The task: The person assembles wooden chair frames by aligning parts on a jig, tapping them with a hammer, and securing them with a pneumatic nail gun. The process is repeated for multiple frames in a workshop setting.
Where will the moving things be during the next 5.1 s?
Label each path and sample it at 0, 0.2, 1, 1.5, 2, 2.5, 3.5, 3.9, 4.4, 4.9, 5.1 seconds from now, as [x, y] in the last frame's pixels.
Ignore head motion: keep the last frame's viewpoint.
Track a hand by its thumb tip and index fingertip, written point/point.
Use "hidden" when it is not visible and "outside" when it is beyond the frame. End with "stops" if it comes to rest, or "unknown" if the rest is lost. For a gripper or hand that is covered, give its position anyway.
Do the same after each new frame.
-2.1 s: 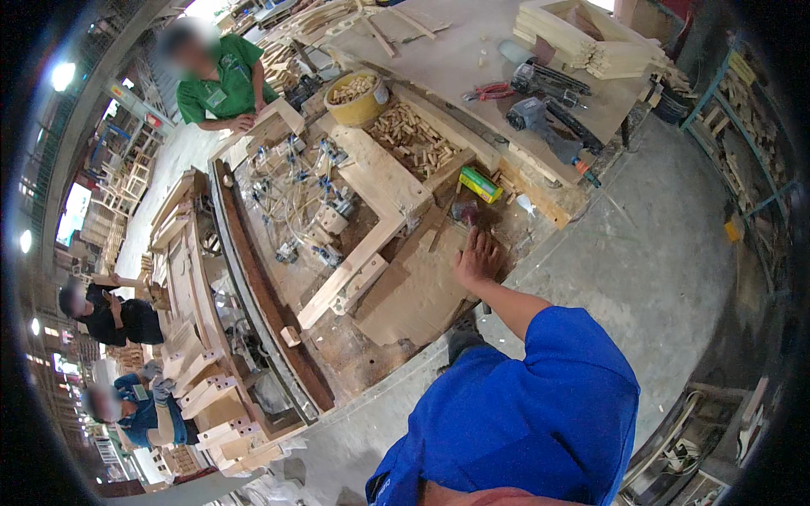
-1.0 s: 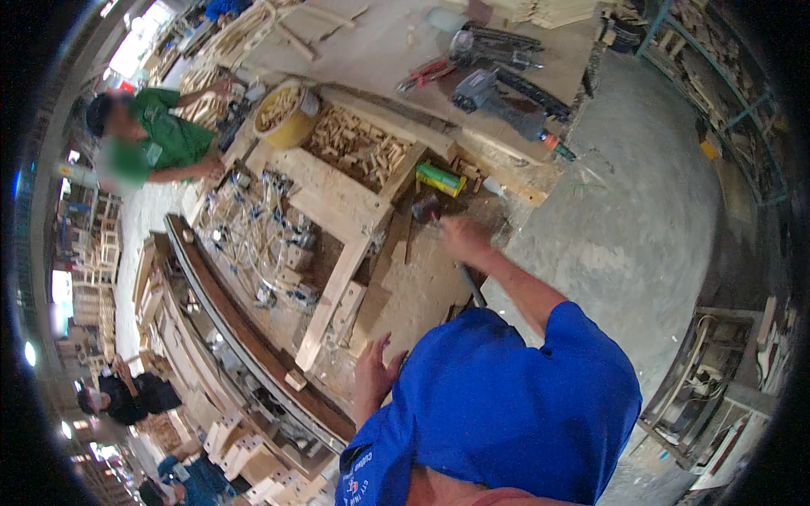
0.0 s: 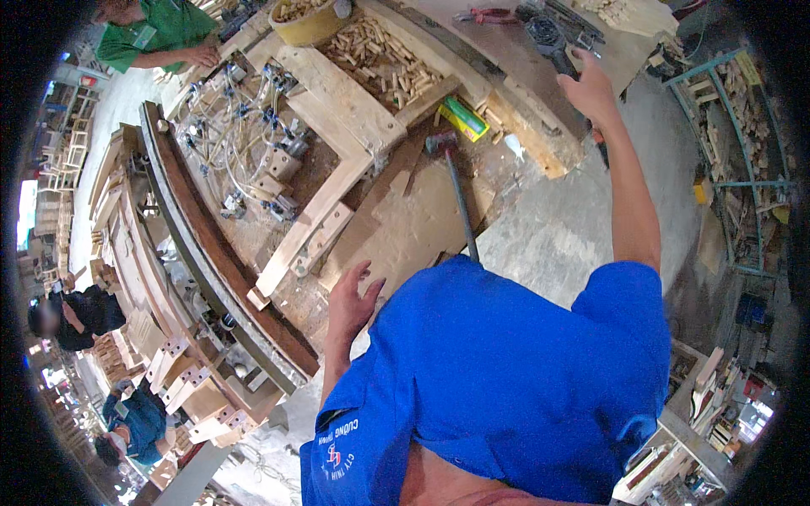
grey Yunica pneumatic nail gun: [561, 57] [548, 74] [459, 108] [454, 105] [459, 107] [462, 134] [418, 134] [418, 147] [429, 143] [407, 142] [404, 145]
left hand: [382, 282]/[368, 262] [403, 245]/[386, 218] [434, 202]/[411, 189] [432, 199]/[405, 198] [436, 222]/[409, 202] [441, 235]/[446, 197] [419, 233]/[412, 191] [421, 258]/[418, 220] [425, 234]/[401, 189] [390, 173]/[397, 174] [386, 172]/[393, 174]
right hand: [562, 68]/[571, 53] [564, 60]/[550, 69] [486, 104]/[468, 111] [482, 101]/[463, 109] [489, 99]/[463, 115] [474, 138]/[458, 136] [409, 113]/[384, 134] [395, 135]/[379, 154] [418, 137]/[401, 146] [365, 132]/[368, 150] [360, 134]/[368, 155]

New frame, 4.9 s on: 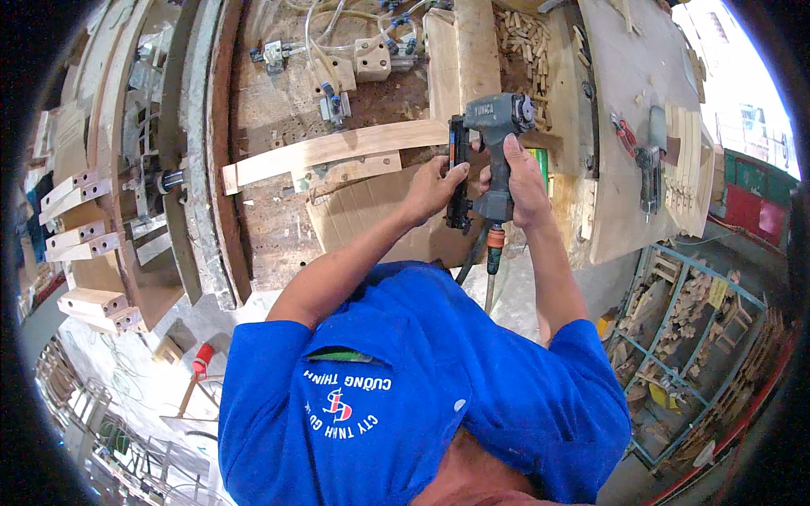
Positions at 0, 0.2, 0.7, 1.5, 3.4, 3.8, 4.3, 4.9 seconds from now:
grey Yunica pneumatic nail gun: [490, 152] [484, 150] [487, 147] [493, 151] [625, 221] stops
left hand: [464, 166]/[457, 166] [460, 162]/[454, 162] [462, 160]/[462, 163] [468, 164]/[461, 165] [322, 155]/[314, 150] [286, 83]/[262, 67] [279, 45]/[269, 45] [285, 60]/[272, 44]
right hand: [508, 137]/[484, 144] [497, 129]/[475, 144] [485, 125]/[471, 143] [490, 130]/[477, 147] [477, 215]/[504, 205] [485, 206]/[510, 201] [481, 205]/[502, 203] [479, 209]/[502, 204]

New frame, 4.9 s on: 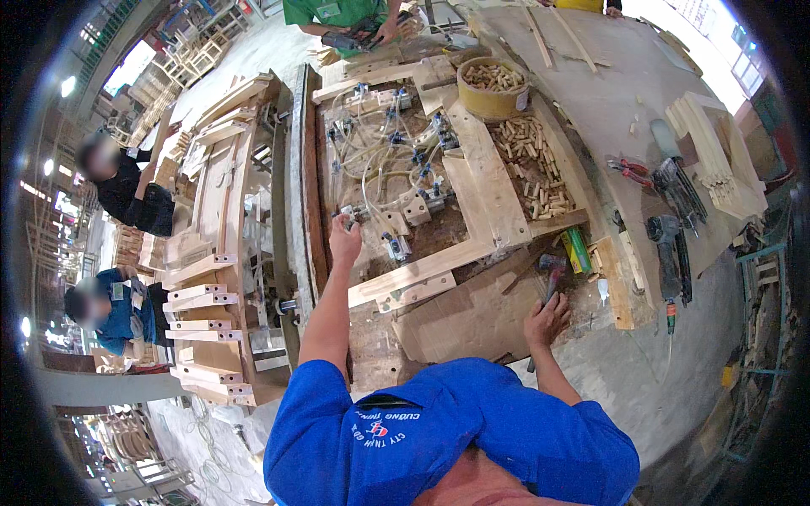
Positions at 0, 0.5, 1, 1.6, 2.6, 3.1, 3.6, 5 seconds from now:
left hand: [357, 220]/[345, 209] [366, 240]/[362, 234] [379, 256]/[377, 254] [386, 261]/[382, 258] [365, 238]/[360, 238] [345, 205]/[340, 209] [373, 253]/[366, 263] [384, 267]/[377, 274]

